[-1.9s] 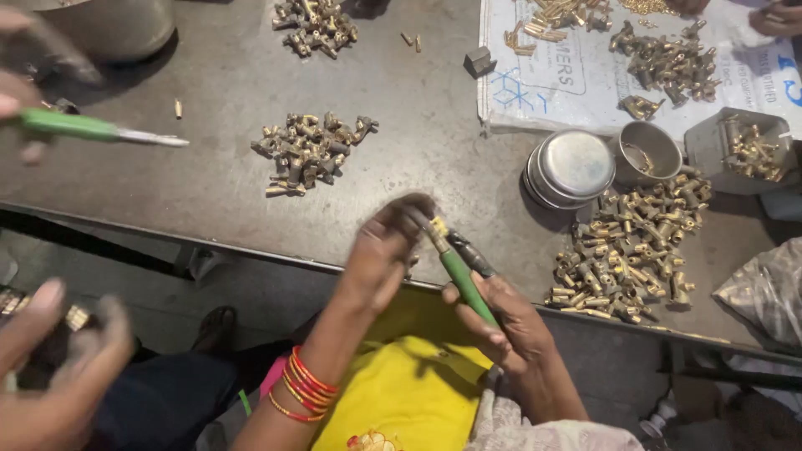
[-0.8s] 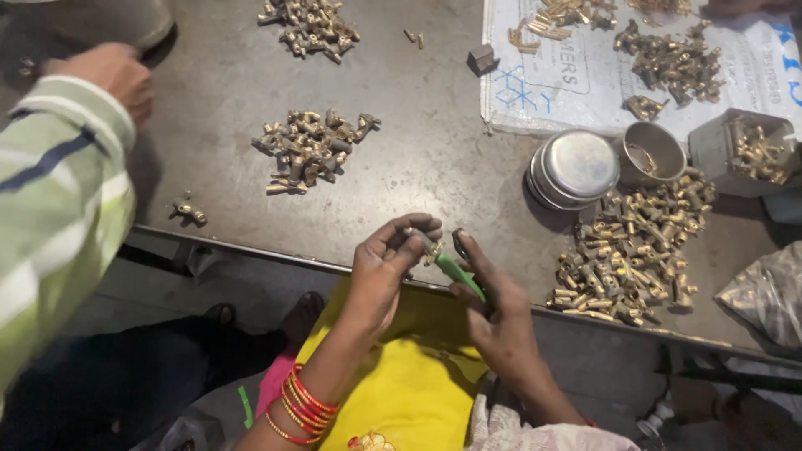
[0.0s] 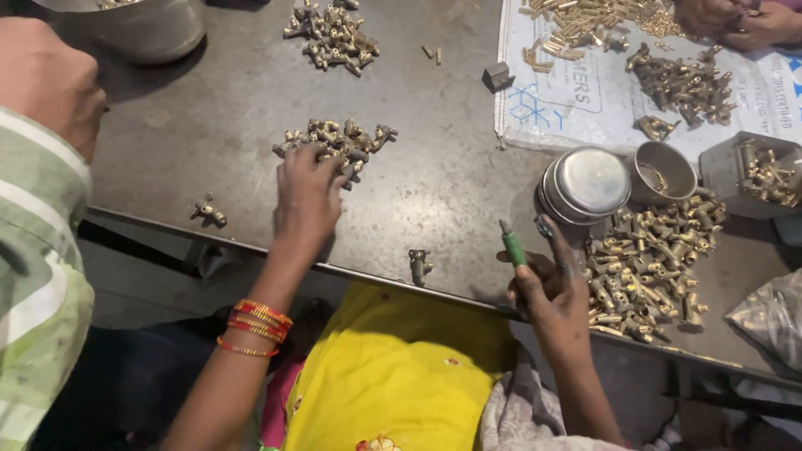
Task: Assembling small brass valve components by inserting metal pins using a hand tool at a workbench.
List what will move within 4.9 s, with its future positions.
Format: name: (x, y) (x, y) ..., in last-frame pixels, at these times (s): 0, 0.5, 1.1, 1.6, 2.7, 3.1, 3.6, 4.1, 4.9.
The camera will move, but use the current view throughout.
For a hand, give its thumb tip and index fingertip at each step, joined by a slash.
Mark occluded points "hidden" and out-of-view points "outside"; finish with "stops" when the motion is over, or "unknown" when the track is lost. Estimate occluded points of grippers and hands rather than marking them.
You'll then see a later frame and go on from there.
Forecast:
green-handled hand tool: (516, 253) (479, 259) (493, 267) (490, 255) (474, 284) (476, 275) (475, 276) (473, 295) (477, 343)
small brass valve body: hidden (428, 206) (438, 221) (455, 213) (406, 237) (401, 254) (427, 241) (434, 266) (457, 297)
left hand: (335, 178)/(335, 164) (391, 181)/(388, 173) (441, 218)/(442, 208) (459, 229)/(459, 221) (412, 241)/(414, 214) (395, 237)/(398, 218) (415, 221)/(431, 229) (466, 261)/(469, 252) (493, 289)/(496, 295)
right hand: (517, 268)/(545, 218) (485, 275)/(506, 222) (496, 282)/(517, 234) (492, 265)/(517, 215) (468, 296)/(517, 230) (477, 291)/(512, 232) (485, 286)/(510, 237) (487, 296)/(497, 236) (461, 298)/(528, 215)

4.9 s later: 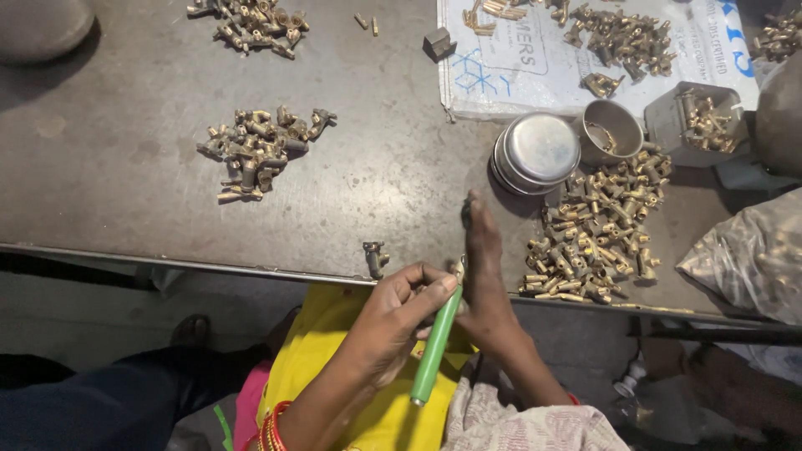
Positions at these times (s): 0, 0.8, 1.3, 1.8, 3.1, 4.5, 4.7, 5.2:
green-handled hand tool: (436, 341) (428, 294) (422, 286) (431, 280) (430, 275) (485, 220) (459, 239) (444, 236)
small brass valve body: (412, 296) (395, 259) (377, 230) (403, 233) (375, 223) (510, 74) (556, 1) hidden
small brass valve body: (321, 121) (321, 121) (321, 121) (321, 121) (321, 121) (321, 121) (333, 115) (403, 196)
left hand: (448, 283)/(452, 288) (429, 249)/(429, 244) (358, 198)/(379, 201) (397, 222)/(398, 199) (369, 224)/(369, 192) (325, 140)/(317, 122) (332, 113)/(318, 105) (388, 198)/(405, 178)
right hand: (419, 293)/(475, 202) (447, 277)/(462, 223) (432, 296)/(452, 233) (444, 281)/(453, 229) (440, 286)/(461, 224) (492, 232)/(526, 185) (468, 252)/(490, 207) (451, 248)/(474, 197)

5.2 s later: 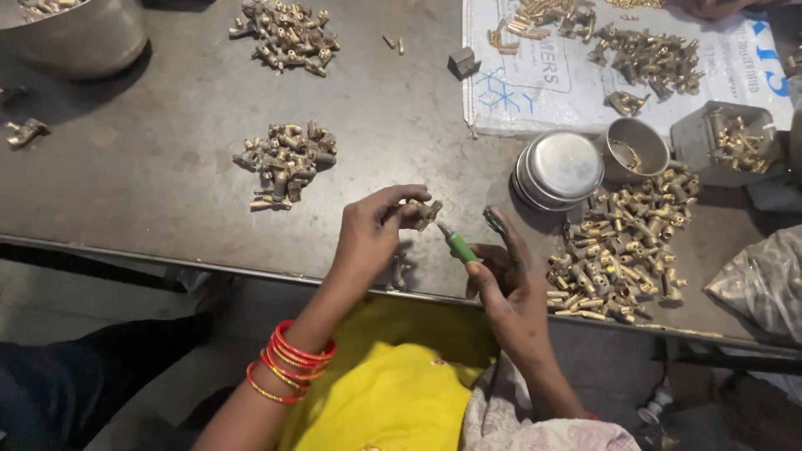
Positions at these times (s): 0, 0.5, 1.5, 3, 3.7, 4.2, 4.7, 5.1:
green-handled hand tool: (464, 252) (456, 270) (452, 283) (437, 308) (432, 311) (426, 310) (429, 389) (433, 356)
small brass valve body: (424, 212) (414, 228) hidden (383, 298) (377, 297) (374, 294) (425, 315) (418, 316)
left hand: (408, 212)/(425, 193) (397, 236)/(421, 209) (356, 288)/(375, 251) (416, 285)/(421, 281) (408, 286)/(417, 284) (411, 279)/(417, 271) (449, 309)/(459, 306) (443, 306)/(455, 302)
right hand: (470, 264)/(494, 213) (470, 268)/(470, 223) (456, 297)/(485, 235) (448, 307)/(456, 251) (438, 309)/(455, 251) (449, 308)/(451, 245) (430, 306)/(481, 219) (432, 297)/(478, 227)

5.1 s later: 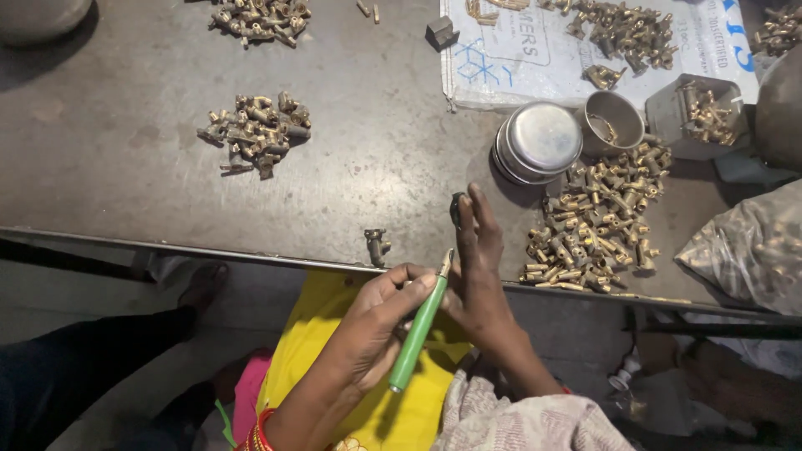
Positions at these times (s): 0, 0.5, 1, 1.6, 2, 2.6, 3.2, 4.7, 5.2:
green-handled hand tool: (419, 331) (416, 326) (427, 274) (414, 259) (428, 263) (431, 289) (422, 266) (419, 236) (420, 256)
small brass valve body: (403, 288) (399, 283) (376, 249) (388, 235) (397, 236) (314, 178) (391, 240) (385, 197) (384, 230)
left hand: (428, 280)/(440, 277) (431, 280)/(435, 278) (404, 238)/(400, 236) (377, 209)/(384, 197) (395, 229)/(406, 204) (311, 184)/(295, 146) (390, 234)/(398, 213) (394, 221)/(391, 213) (384, 227)/(390, 197)
right hand: (417, 273)/(464, 199) (461, 249)/(437, 199) (433, 280)/(453, 223) (423, 276)/(451, 209) (436, 277)/(454, 220) (450, 279)/(430, 254) (426, 279)/(452, 211) (422, 251)/(437, 188) (419, 271)/(444, 202)

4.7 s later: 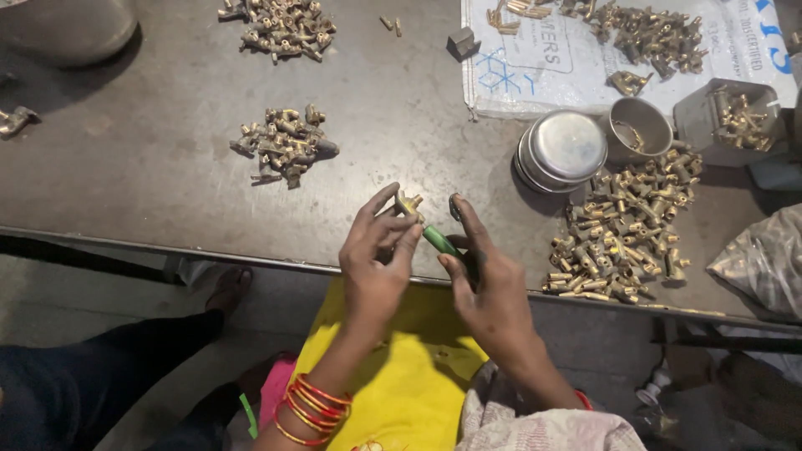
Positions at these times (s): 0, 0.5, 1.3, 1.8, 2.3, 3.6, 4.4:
green-handled hand tool: (442, 244) (443, 264) (451, 291) (441, 323) (442, 336) (443, 294) (443, 268)
small brass valve body: (409, 205) (408, 238) (408, 276) (416, 280) hidden (390, 238) (419, 244)
left hand: (418, 229)/(414, 221) (408, 235)/(414, 205) (441, 270)/(434, 257) (443, 270)/(453, 268) (450, 284)/(457, 287) (368, 198)/(398, 203) (410, 218)/(416, 205)
right hand: (445, 258)/(461, 196) (443, 279)/(468, 210) (464, 286)/(454, 247) (449, 289)/(475, 209) (445, 287)/(464, 216) (453, 301)/(473, 236) (447, 286)/(483, 220)

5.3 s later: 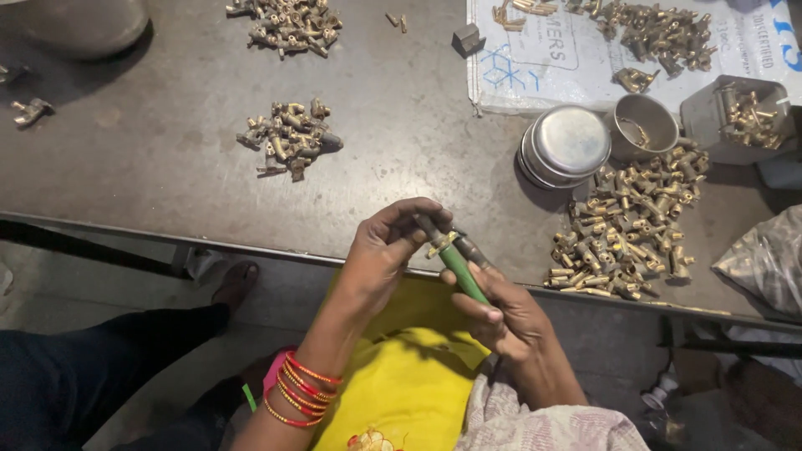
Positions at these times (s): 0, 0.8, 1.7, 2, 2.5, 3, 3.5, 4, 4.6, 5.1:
green-handled hand tool: (462, 274) (468, 264) (547, 212) (485, 232) (456, 245) (452, 259) (446, 266) (449, 280) (437, 293) (452, 317)
small brass valve body: (434, 233) (410, 216) (559, 79) hidden hidden hidden hidden hidden hidden hidden
small brass valve body: (328, 142) (328, 142) (335, 136) (336, 135) (400, 199) (403, 218) (407, 242) (368, 239) (399, 264) (425, 273)
left hand: (427, 232)/(435, 209) (408, 217)/(410, 186) (344, 176)/(338, 150) (336, 127)/(317, 110) (395, 198)/(401, 183) (401, 249)/(436, 229) (417, 243)/(410, 201) (374, 243)/(368, 212) (433, 254)/(440, 244) (454, 260)/(461, 265)
right hand: (478, 267)/(453, 268) (467, 277)/(502, 212) (548, 210)/(583, 167) (490, 248)/(520, 200) (463, 261)/(482, 202) (463, 261)/(467, 208) (455, 276)/(467, 221) (443, 291)/(487, 215) (447, 289)/(458, 221) (459, 272)/(468, 211)

